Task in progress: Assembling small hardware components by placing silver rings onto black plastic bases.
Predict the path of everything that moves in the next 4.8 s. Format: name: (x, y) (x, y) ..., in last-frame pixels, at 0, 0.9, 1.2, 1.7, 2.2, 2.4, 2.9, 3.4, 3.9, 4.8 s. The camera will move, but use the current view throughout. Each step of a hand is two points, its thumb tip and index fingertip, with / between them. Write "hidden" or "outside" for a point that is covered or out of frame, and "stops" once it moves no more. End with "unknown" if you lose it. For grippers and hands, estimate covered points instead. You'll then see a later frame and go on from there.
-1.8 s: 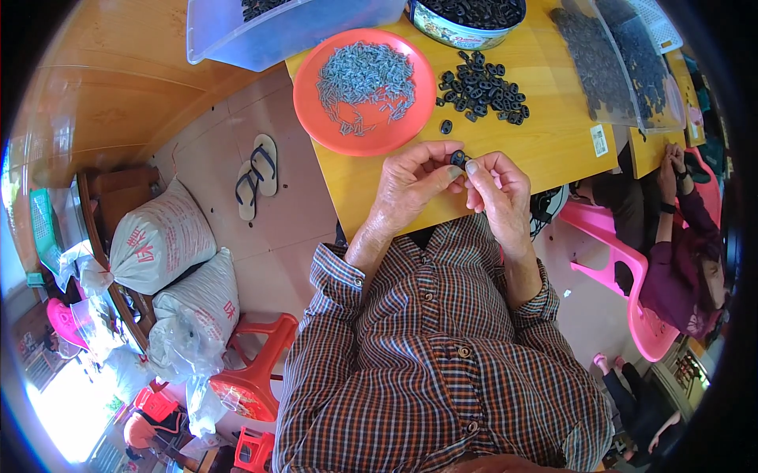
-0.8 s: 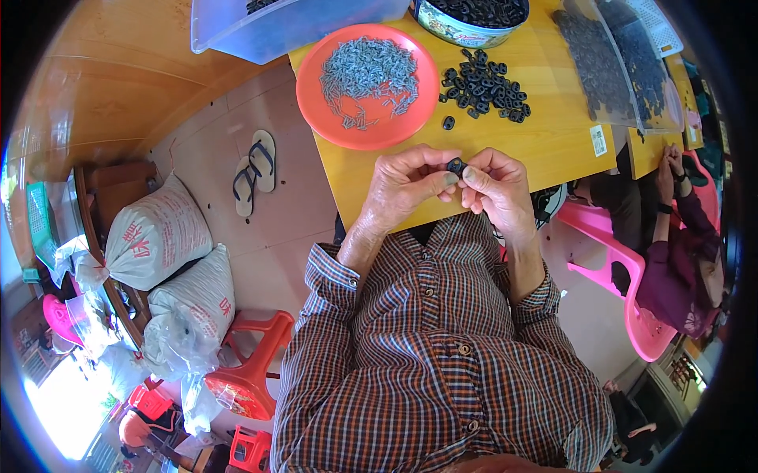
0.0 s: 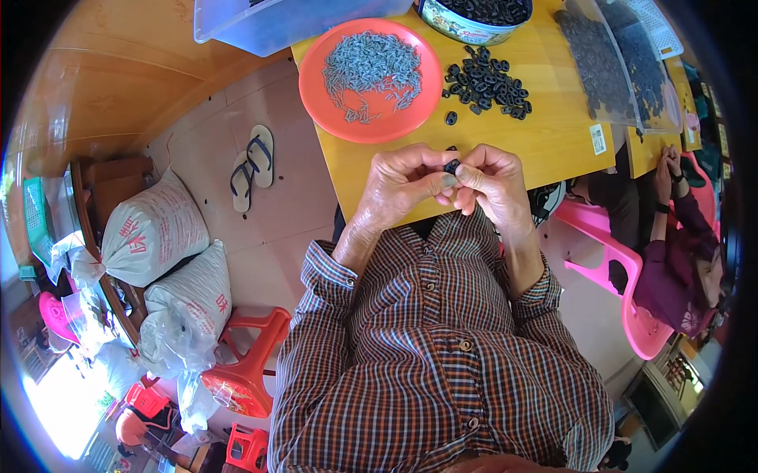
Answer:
black oval plastic base: (452, 167) (443, 166) (434, 171) (436, 180) (434, 184) (435, 177) (437, 174) (430, 183) stops
left hand: (448, 179)/(454, 159) (438, 180)/(441, 153) (429, 185)/(433, 161) (428, 193)/(435, 169) (429, 194)/(436, 171) (423, 184)/(436, 171) (422, 182)/(434, 162) (427, 193)/(430, 171) (419, 188)/(419, 160) (425, 196)/(423, 162)
right hand: (463, 167)/(463, 172) (457, 172)/(452, 174) (448, 182)/(444, 165) (446, 192)/(446, 178) (443, 196)/(447, 186) (444, 190)/(445, 185) (452, 179)/(449, 182) (442, 194)/(443, 191) (436, 194)/(436, 183) (439, 192)/(444, 174)

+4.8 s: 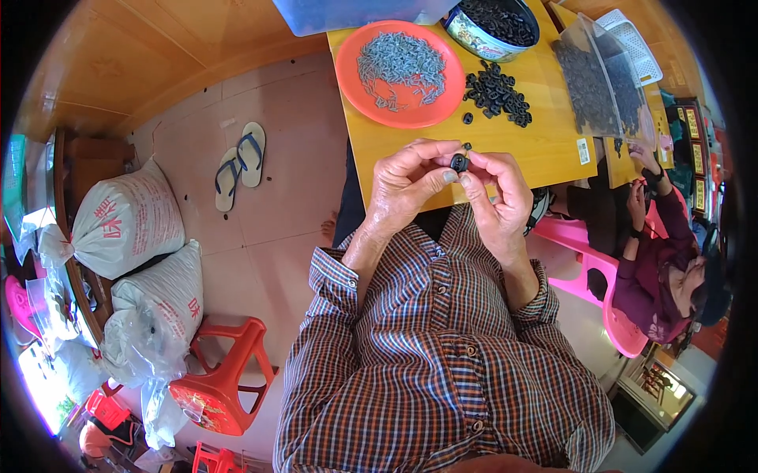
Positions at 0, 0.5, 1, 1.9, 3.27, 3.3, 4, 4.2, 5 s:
small black buckle frame: (467, 147) (467, 147) (467, 147) (467, 147) (467, 147) (467, 147) (468, 151) (466, 156) (458, 168)
left hand: (453, 178)/(455, 145) (451, 179)/(453, 147) (446, 175)/(451, 153) (444, 167)/(449, 154) (422, 158)/(426, 148) (419, 156)/(422, 146) (426, 168)/(428, 157) (423, 164)/(426, 152) (448, 168)/(448, 169)
right hand: (467, 175)/(474, 157) (467, 178)/(473, 160) (466, 181)/(472, 168) (461, 179)/(466, 164) (474, 171)/(473, 159) (476, 168)/(475, 156) (474, 155)/(475, 148) (471, 160)/(468, 158) (467, 175)/(460, 170)

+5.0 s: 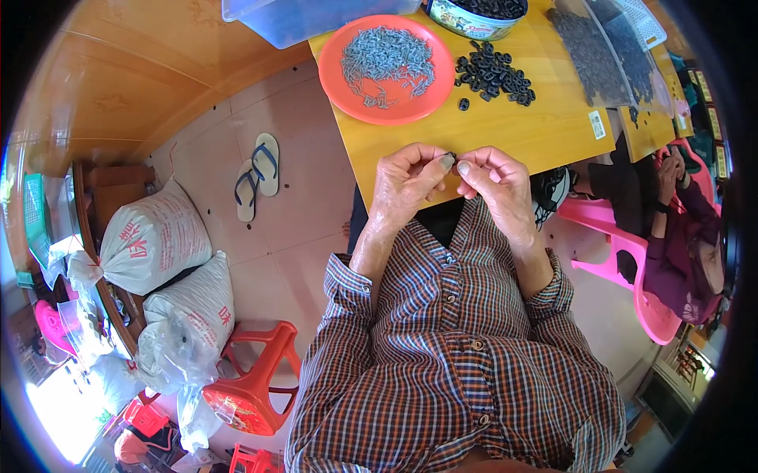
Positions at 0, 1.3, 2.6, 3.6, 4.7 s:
left hand: (446, 160)/(447, 160) (442, 155)/(449, 155) (447, 163)/(450, 149) (449, 166)/(451, 157) (433, 126)/(411, 98)
right hand: (465, 165)/(459, 160) (469, 164)/(471, 158) (472, 158)/(473, 175) (463, 171)/(463, 169) (470, 166)/(469, 169)

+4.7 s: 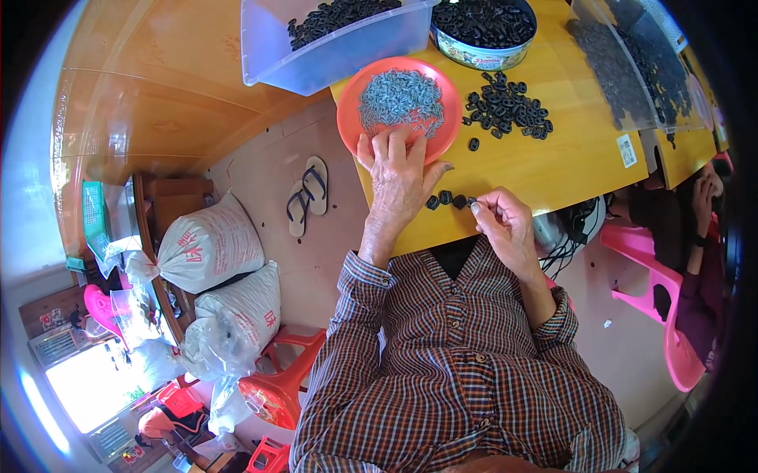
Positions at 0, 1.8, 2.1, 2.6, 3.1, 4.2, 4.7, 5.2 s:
small black buckle frame: (471, 201) (481, 185) (481, 187) (478, 191) (476, 198) (478, 189) stops
left hand: (445, 167)/(423, 141) (459, 184)/(456, 173) (462, 189)/(461, 172) (462, 191)/(463, 177) (462, 198)/(465, 188) (466, 190)/(469, 188) (465, 183)/(467, 187) (471, 186)/(470, 190)
right hand: (478, 206)/(479, 208) (490, 190)/(484, 191) (489, 193)/(484, 194) (486, 194)/(482, 199) (485, 204)/(489, 209) (487, 195)/(483, 197) stops

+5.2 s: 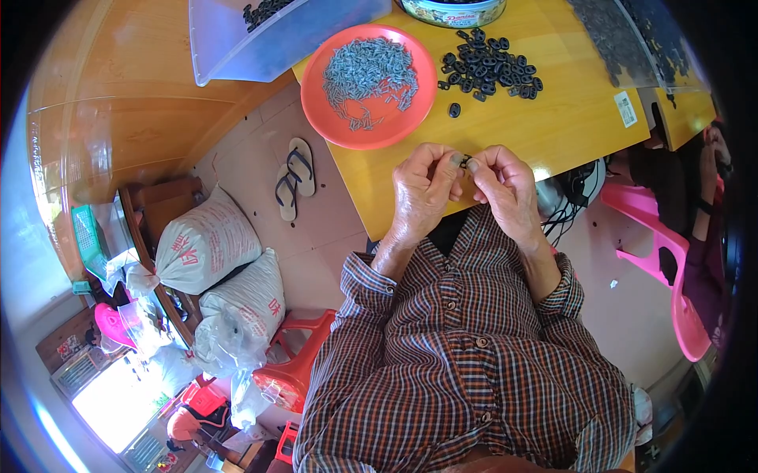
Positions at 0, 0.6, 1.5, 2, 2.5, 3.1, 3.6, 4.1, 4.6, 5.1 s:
small black buckle frame: (465, 161) (496, 141) (508, 136) (505, 137) (503, 137) (495, 139) (470, 137) (443, 118) (433, 122) (429, 126)
black oval plastic base: (454, 110) (454, 110) (454, 110) (454, 110) (464, 129) (442, 145) (361, 147) (340, 138) (351, 137) (346, 140)
left hand: (454, 157)/(454, 161) (469, 119)/(464, 110) (465, 126)/(472, 108) (428, 135)/(430, 122) (444, 143)/(444, 129) (453, 144)/(453, 121) (410, 130)/(409, 106) (406, 128)/(401, 96) (412, 130)/(410, 97) (408, 133)/(407, 102)
right hand: (475, 164)/(473, 170) (503, 145)/(501, 154) (516, 142)/(511, 147) (513, 142)/(509, 148) (511, 142)/(507, 148) (504, 145)/(501, 149) (479, 141)/(481, 148) (453, 122)/(457, 130) (441, 124)/(446, 129) (435, 130)/(441, 133)

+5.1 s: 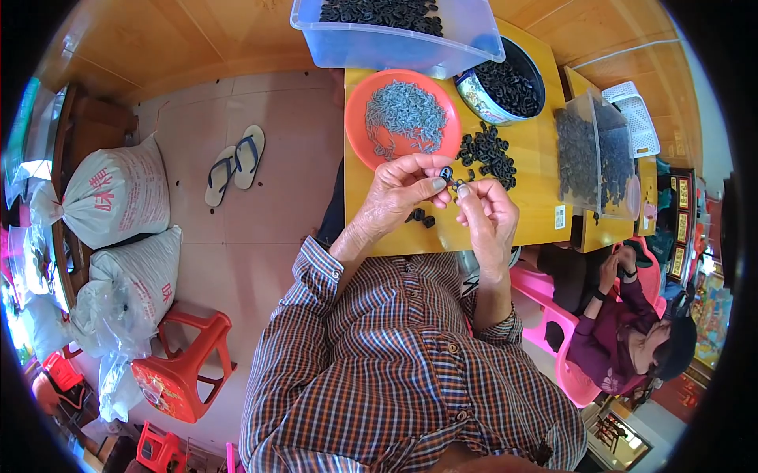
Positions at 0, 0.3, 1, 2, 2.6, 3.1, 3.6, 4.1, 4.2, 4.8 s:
black oval plastic base: (447, 174) (449, 179) (449, 182) (449, 184) (447, 188) (443, 193) (438, 200) (434, 196) (436, 197) (432, 213)
left hand: (438, 181)/(448, 159) (441, 187)/(449, 168) (440, 191)/(449, 175) (442, 193)/(450, 173) (441, 199)/(449, 179) (435, 200)/(444, 185) (431, 206)/(441, 188) (430, 209)/(438, 192) (429, 209)/(437, 192) (431, 226)/(438, 207)
right hand: (464, 190)/(463, 193) (461, 191)/(462, 195) (462, 190)/(461, 197) (461, 190)/(459, 196) (458, 194)/(458, 201) (456, 198)/(455, 201) (450, 203)/(450, 207) (442, 200)/(442, 206) (444, 200)/(443, 206) (445, 218)/(442, 221)

